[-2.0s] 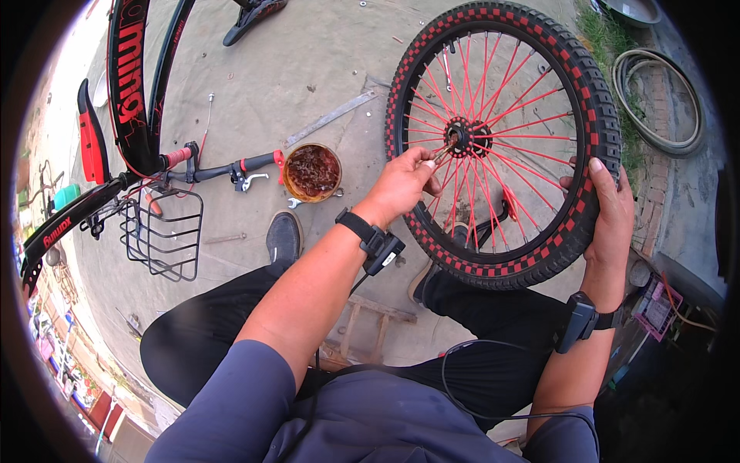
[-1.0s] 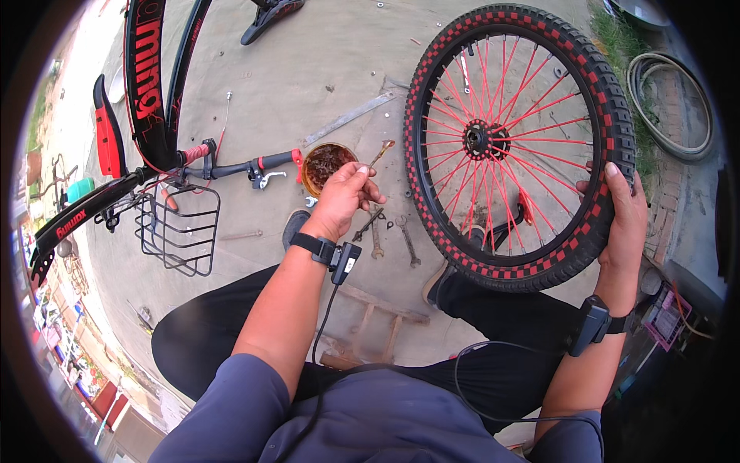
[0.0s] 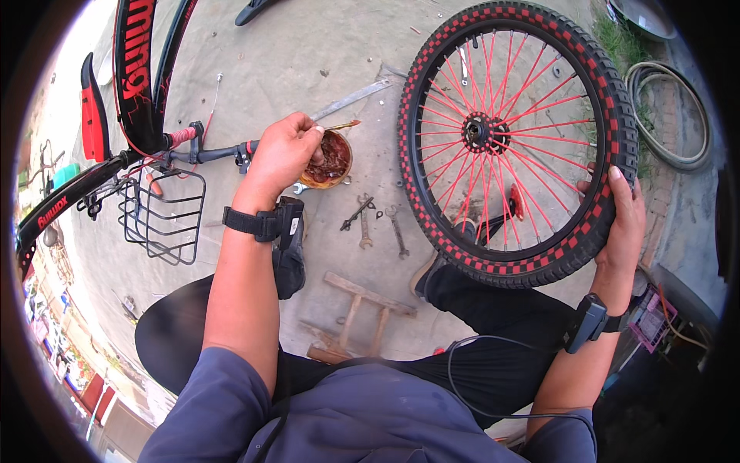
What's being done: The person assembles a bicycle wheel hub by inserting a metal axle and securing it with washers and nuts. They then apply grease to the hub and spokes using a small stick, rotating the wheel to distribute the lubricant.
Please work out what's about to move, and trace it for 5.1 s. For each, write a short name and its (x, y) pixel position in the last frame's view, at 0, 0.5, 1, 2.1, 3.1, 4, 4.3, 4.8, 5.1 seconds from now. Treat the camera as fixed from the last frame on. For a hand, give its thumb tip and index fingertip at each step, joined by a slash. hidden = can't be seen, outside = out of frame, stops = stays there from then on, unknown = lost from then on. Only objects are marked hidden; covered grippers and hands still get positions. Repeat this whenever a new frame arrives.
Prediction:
bicycle wheel with red spokes and checkered tire: (494, 135) (497, 140) (501, 142) (500, 142) (497, 140) (553, 154) (553, 160) stops
small grease stick: (336, 127) (454, 139) (464, 144) (445, 134) (299, 159) stops
left hand: (320, 129)/(318, 138) (434, 138)/(430, 139) (445, 145)/(439, 145) (428, 140)/(425, 141) (289, 161)/(277, 165) (374, 173)/(365, 171) (370, 167)/(360, 167) (364, 163)/(356, 164) (366, 160)/(356, 161)
right hand: (616, 168)/(606, 160) (619, 184)/(608, 173) (622, 190)/(608, 177) (622, 188)/(609, 177) (618, 181)/(605, 173) (649, 212)/(646, 195) (651, 227)/(648, 211) (650, 238)/(645, 218) (650, 230)/(645, 216)

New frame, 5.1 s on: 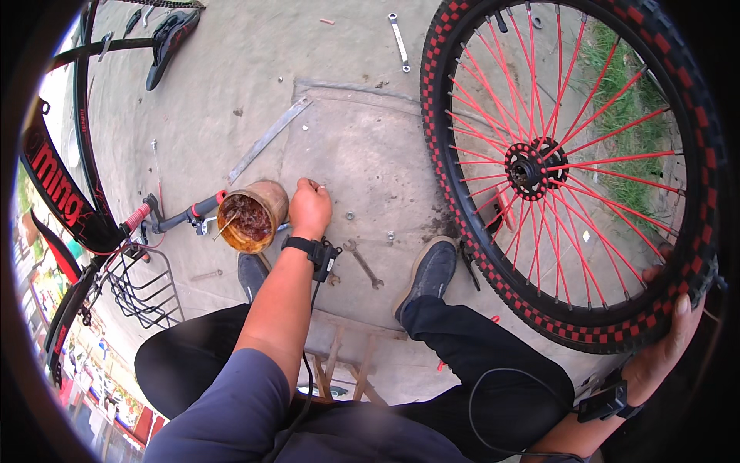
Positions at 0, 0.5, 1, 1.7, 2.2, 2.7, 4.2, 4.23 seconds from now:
bicycle wheel with red spokes and checkered tire: (545, 169) (541, 167) (530, 165) (511, 171) (512, 170) (510, 167) (523, 158) (524, 158)
left hand: (322, 188)/(313, 189) (323, 182)/(316, 186) (367, 190)/(363, 192) (473, 174)/(467, 177) (465, 175)/(463, 178) (474, 170)/(470, 178) (378, 211)/(375, 216) (375, 213)/(372, 218)
right hand: (686, 299)/(684, 248) (683, 290)/(680, 241) (673, 293)/(676, 239) (667, 281)/(665, 235) (668, 276)/(663, 231) (663, 266)/(658, 224) (655, 234)/(656, 211) (655, 233)/(657, 210)

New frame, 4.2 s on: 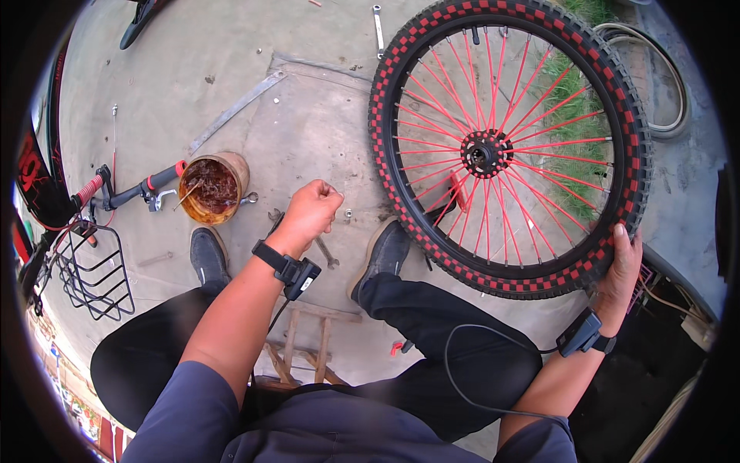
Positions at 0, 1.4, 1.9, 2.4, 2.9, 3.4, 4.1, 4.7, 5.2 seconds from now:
left hand: (342, 194)/(337, 199) (295, 212)/(290, 217) (286, 211)/(283, 216) (286, 211)/(283, 216) (286, 211)/(282, 216) (285, 211)/(282, 216) (277, 220)/(276, 225) (272, 195)/(271, 200) (271, 185)/(273, 192)

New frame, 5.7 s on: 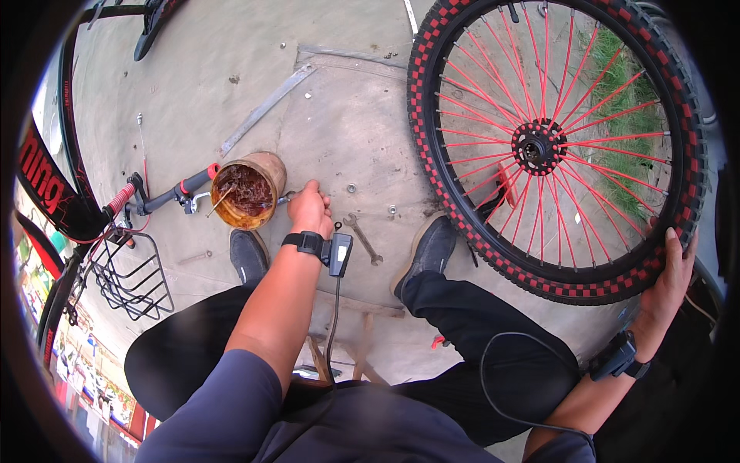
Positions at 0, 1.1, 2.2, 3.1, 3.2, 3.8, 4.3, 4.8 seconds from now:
left hand: (317, 180)/(318, 186) (517, 150)/(510, 141) (497, 145)/(486, 144) (339, 174)/(332, 173) (338, 173)/(331, 173) (336, 181)/(326, 182) (335, 185)/(326, 186) (405, 164)/(398, 169)

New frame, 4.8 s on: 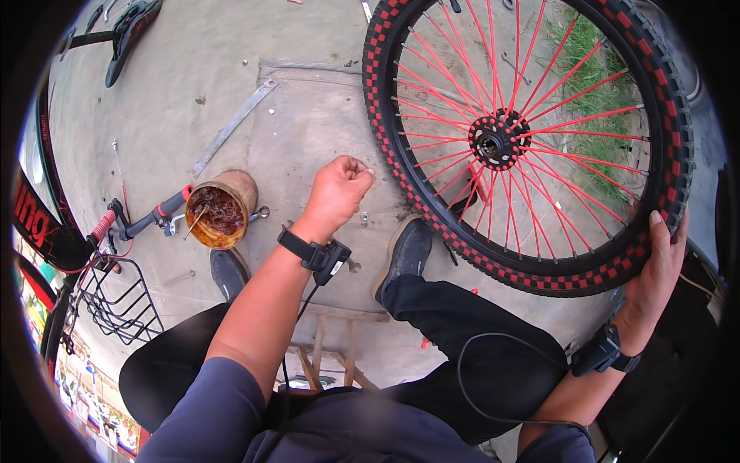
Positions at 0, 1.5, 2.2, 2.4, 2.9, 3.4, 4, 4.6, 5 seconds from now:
black metal axle: (288, 242) (288, 242) (288, 242) (288, 242) (288, 242) (288, 242) (287, 243) (443, 176) (457, 165)
left hand: (370, 170)/(364, 175) (463, 168)/(465, 149) (459, 168)/(465, 150) (438, 161)/(436, 142) (322, 217)/(310, 212) (302, 238)/(292, 239) (295, 239)/(287, 241) (450, 186)/(440, 183) (462, 174)/(451, 172)
right hand: (656, 212)/(666, 184) (657, 212)/(668, 183) (659, 209)/(672, 179) (661, 210)/(673, 180) (665, 210)/(677, 182) (669, 215)/(660, 194) (665, 207)/(674, 178) (666, 204)/(674, 171) (668, 205)/(675, 171)

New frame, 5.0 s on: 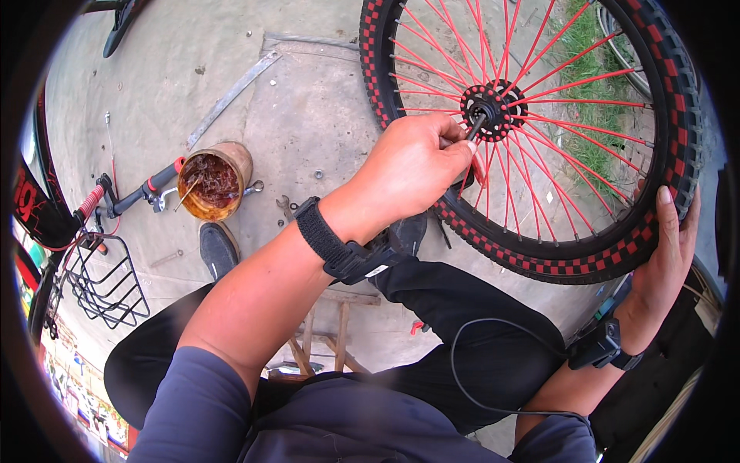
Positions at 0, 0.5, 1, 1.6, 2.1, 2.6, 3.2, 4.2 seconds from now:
black metal axle: (472, 134) (473, 132) (471, 129) (464, 134) (460, 128) (467, 128) (468, 129) (443, 99)
left hand: (470, 149)/(458, 148) (472, 144)/(462, 142) (469, 145)/(455, 145) (458, 153)/(447, 148) (453, 146)/(443, 143) (462, 145)/(448, 137) (461, 144)/(450, 135) (470, 114)/(461, 109)

